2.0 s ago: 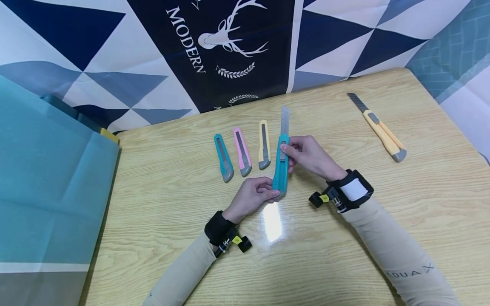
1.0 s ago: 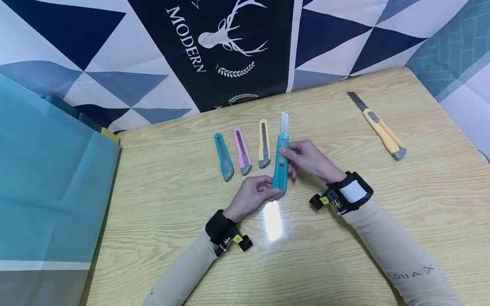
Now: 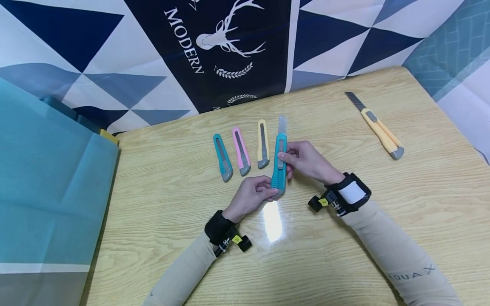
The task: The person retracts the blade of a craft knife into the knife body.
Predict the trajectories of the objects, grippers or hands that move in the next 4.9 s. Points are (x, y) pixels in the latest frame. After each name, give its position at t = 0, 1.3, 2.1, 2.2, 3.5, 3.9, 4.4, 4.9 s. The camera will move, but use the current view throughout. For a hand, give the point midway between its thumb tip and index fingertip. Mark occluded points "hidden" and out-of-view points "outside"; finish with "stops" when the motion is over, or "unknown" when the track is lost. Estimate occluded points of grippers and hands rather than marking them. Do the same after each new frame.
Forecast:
right hand: (289, 158) (286, 161) (287, 161) (287, 162) (286, 167) (285, 165) (287, 162) (287, 168)

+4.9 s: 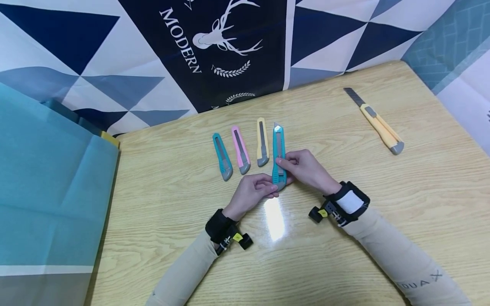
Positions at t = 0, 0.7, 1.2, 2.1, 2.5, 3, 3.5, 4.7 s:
large teal craft knife: (279, 157) (279, 158) (278, 157) (279, 158) (278, 158) (279, 157) (281, 154) (281, 141)
right hand: (286, 166) (286, 168) (286, 169) (287, 171) (288, 172) (287, 170) (287, 163) (290, 143)

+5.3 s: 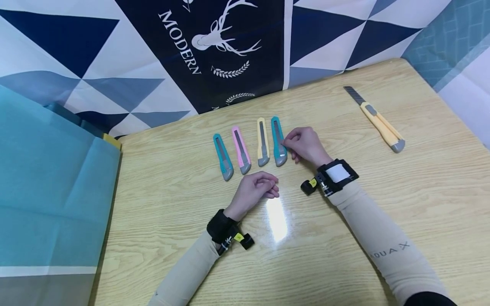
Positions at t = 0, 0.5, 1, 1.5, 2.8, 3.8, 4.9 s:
large yellow craft knife: (382, 127) (382, 127) (382, 127) (380, 126) (345, 120) (273, 158) (281, 161)
right hand: (291, 142) (293, 141) (327, 121) (384, 110) (352, 121) (283, 163) (290, 142)

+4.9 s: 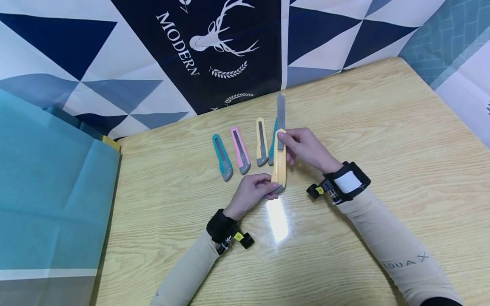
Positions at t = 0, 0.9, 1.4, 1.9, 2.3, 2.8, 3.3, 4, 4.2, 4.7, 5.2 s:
right hand: (288, 142) (288, 145) (289, 145) (288, 147) (287, 149) stops

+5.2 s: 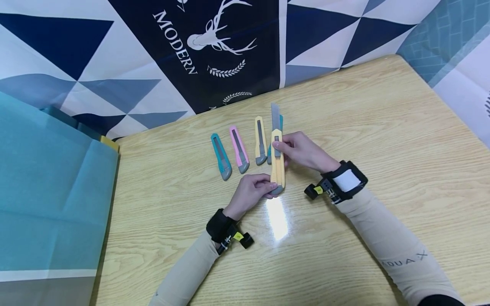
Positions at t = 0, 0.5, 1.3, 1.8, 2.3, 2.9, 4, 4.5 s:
right hand: (284, 150) (283, 151) (282, 153) (280, 153) (279, 156) (282, 160) stops

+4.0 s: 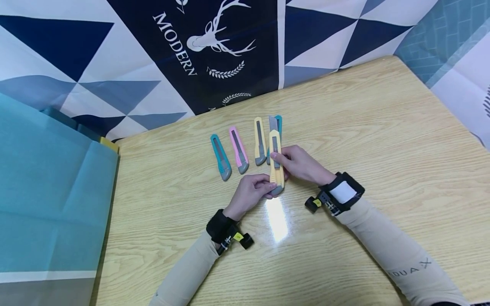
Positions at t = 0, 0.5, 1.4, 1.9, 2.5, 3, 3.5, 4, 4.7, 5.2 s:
large yellow craft knife: (276, 162) (276, 161) (274, 161) (275, 160) (276, 153) (276, 154) (275, 152) (274, 151) (274, 153) (271, 155)

